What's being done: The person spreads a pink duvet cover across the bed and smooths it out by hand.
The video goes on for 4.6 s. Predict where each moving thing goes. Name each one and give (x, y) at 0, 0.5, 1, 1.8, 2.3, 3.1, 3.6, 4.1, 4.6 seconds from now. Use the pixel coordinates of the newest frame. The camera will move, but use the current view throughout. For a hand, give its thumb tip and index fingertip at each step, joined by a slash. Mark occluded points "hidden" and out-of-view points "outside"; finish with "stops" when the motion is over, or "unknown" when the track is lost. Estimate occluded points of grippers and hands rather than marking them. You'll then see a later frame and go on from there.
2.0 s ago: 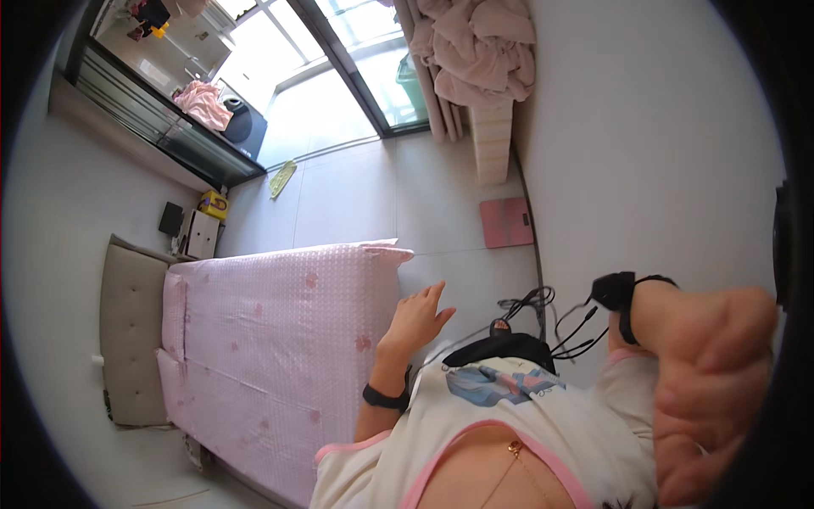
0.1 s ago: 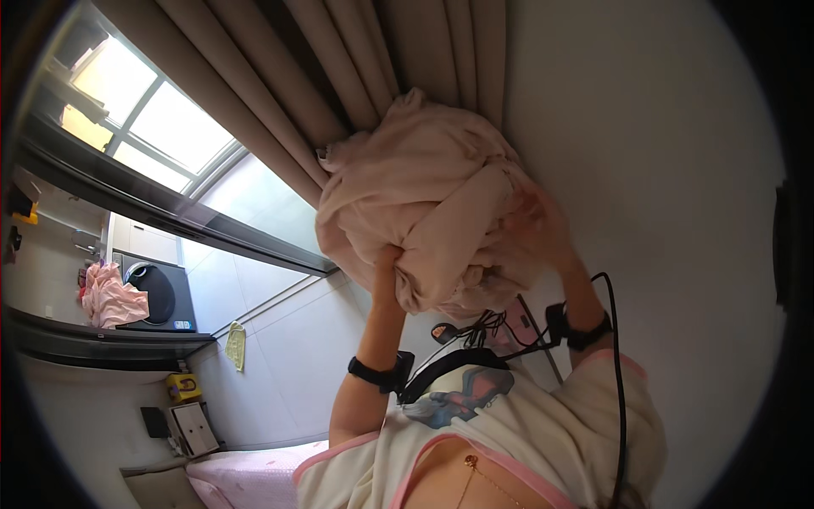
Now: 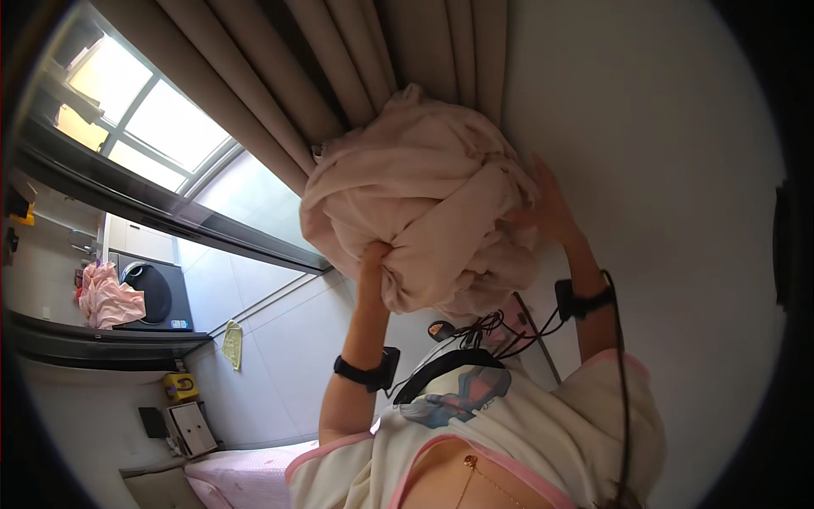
pink duvet cover: (422, 204) (404, 204) (211, 301) hidden outside outside outside outside hidden
left hand: (385, 245)/(399, 239) (387, 238)/(387, 226) (176, 413)/(173, 361) unknown
right hand: (514, 208)/(531, 159) (458, 171)/(466, 139) (300, 74)/(316, 14) unknown

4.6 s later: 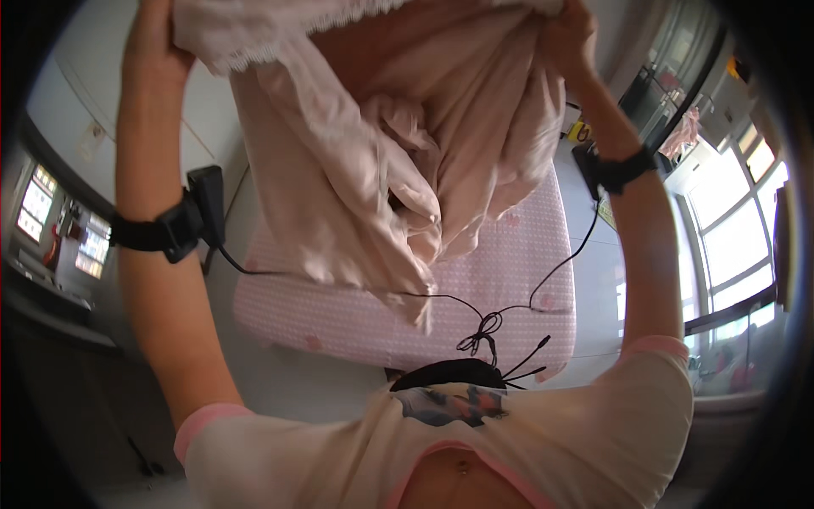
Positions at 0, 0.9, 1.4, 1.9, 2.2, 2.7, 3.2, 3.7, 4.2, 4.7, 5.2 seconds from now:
pink duvet cover: (394, 134) (375, 251) (461, 238) (465, 259) (452, 236) (453, 269) (452, 275) (448, 251) (464, 254) (573, 336) (499, 321)
left hand: outside (466, 192)/(448, 164) (378, 252)/(382, 258) (485, 222)/(487, 216) (520, 315)/(522, 296) (407, 298)/(402, 280) (382, 254)/(382, 271) (433, 252)/(433, 248) (455, 275)/(452, 247) (506, 253)/(508, 243) (325, 272)/(340, 256)
right hand: (537, 16)/outside (424, 248)/(448, 189) (585, 231)/(588, 208) (576, 244)/(568, 233) (533, 270)/(524, 267) (562, 327)/(566, 306) (581, 366)/(582, 363) (512, 331)/(548, 298) (527, 314)/(548, 300) (677, 410)/(695, 402) (651, 364)/(662, 351)

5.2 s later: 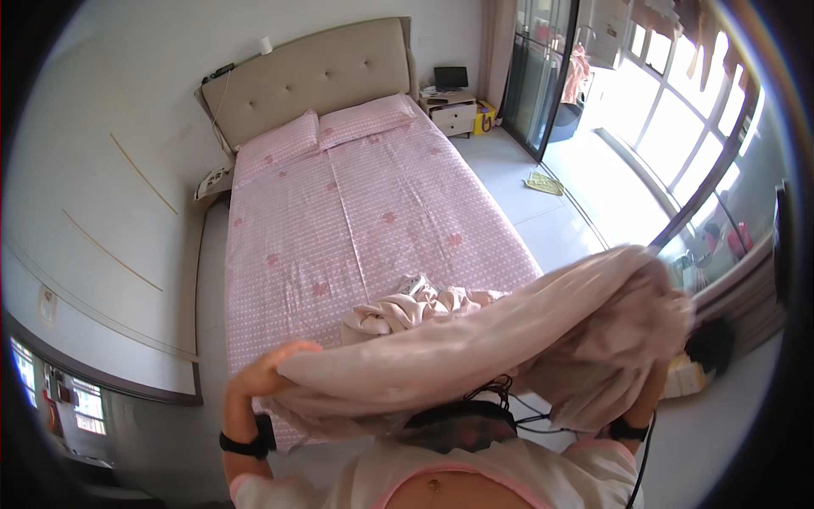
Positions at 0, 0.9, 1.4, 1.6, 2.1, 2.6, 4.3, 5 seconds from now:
pink duvet cover: (490, 344) (338, 158) (356, 215) (356, 215) (358, 241) (343, 235) (318, 229) (340, 210)
left hand: (308, 375)/(316, 354) (204, 148)/(167, 151) (372, 388)/(372, 391) (381, 390)/(383, 392) (382, 388)/(385, 391) (365, 388)/(377, 389) (182, 434)/(185, 426) (349, 366)/(352, 371)
right hand: (652, 303)/(657, 286) (409, 41)/(420, 21) (442, 282)/(451, 285) (402, 288)/(412, 295) (376, 305)/(380, 302) (355, 299)/(356, 300) (418, 226)/(415, 229) (414, 314)/(401, 335)

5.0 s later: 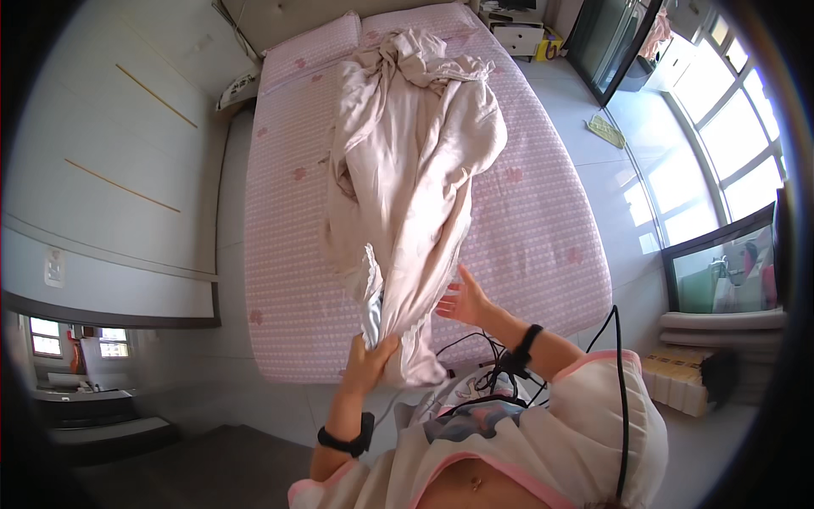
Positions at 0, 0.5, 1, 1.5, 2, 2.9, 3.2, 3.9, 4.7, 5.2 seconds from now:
pink duvet cover: (410, 178) (412, 190) (452, 237) (449, 220) (425, 220) (389, 228) (363, 223) (417, 253) (422, 201) outside
left hand: (386, 338)/(387, 339) (373, 360)/(374, 362) (351, 338)/(354, 334) (434, 322)/(432, 300) (381, 377)/(387, 364) (364, 346)/(376, 333) (367, 314)/(379, 293) (236, 404)/(233, 403) (382, 371)/(386, 376) unknown
right hand: (460, 268)/(441, 287) (507, 211)/(502, 212) (622, 267)/(626, 254) (447, 352)/(442, 339) (421, 294)/(418, 316) (441, 300)/(438, 306) (404, 309)/(401, 314) (691, 323)/(690, 321) (562, 380)/(564, 379) unknown

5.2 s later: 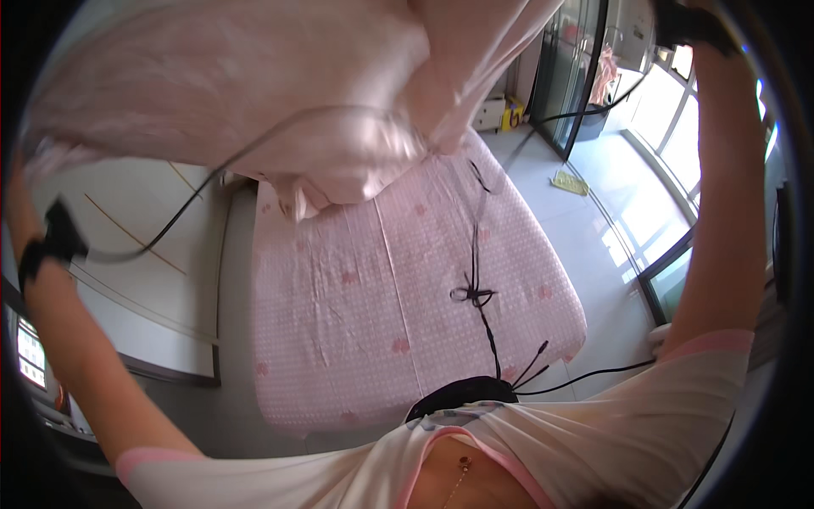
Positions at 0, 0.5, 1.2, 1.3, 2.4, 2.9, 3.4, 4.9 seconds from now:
pink duvet cover: (312, 89) (311, 62) (412, 262) (411, 266) (405, 301) (427, 288) (402, 271) (407, 260)
left hand: (57, 116)/(63, 123) (37, 332)/(36, 314) (204, 378)/(208, 378) (208, 384)/(212, 384) (223, 449)/(224, 453) (385, 353)/(381, 352) (557, 323)/(549, 317) (593, 231)/(585, 233)

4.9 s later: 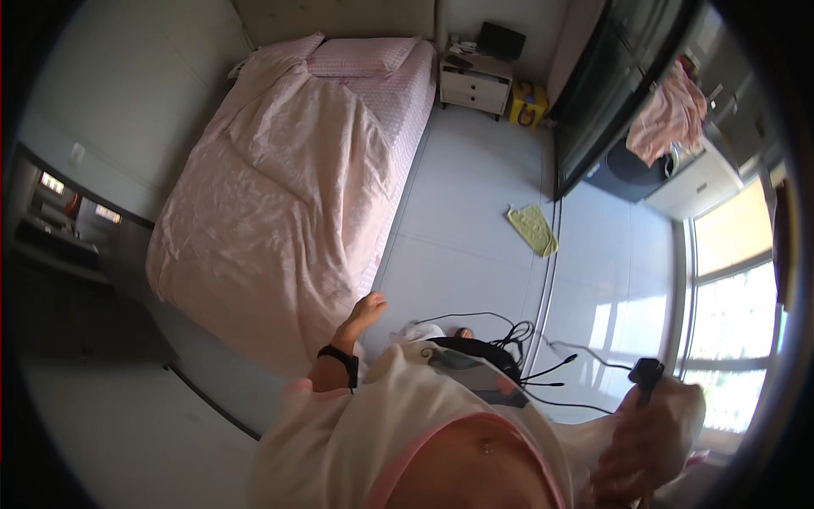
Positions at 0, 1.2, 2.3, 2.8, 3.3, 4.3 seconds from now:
pink duvet cover: (273, 204) (273, 204) (308, 194) (306, 180) (305, 155) (295, 137)
left hand: (385, 303)/(382, 296) (388, 145)/(391, 151) (388, 180)/(390, 180) (406, 134)/(405, 133) (402, 144)/(398, 155) (404, 60)/(399, 64)
right hand: (604, 482)/(595, 473) (449, 46)/(443, 49) (383, 104)/(383, 106) (335, 95)/(332, 106) (386, 68)/(385, 71) (355, 62)/(354, 67)

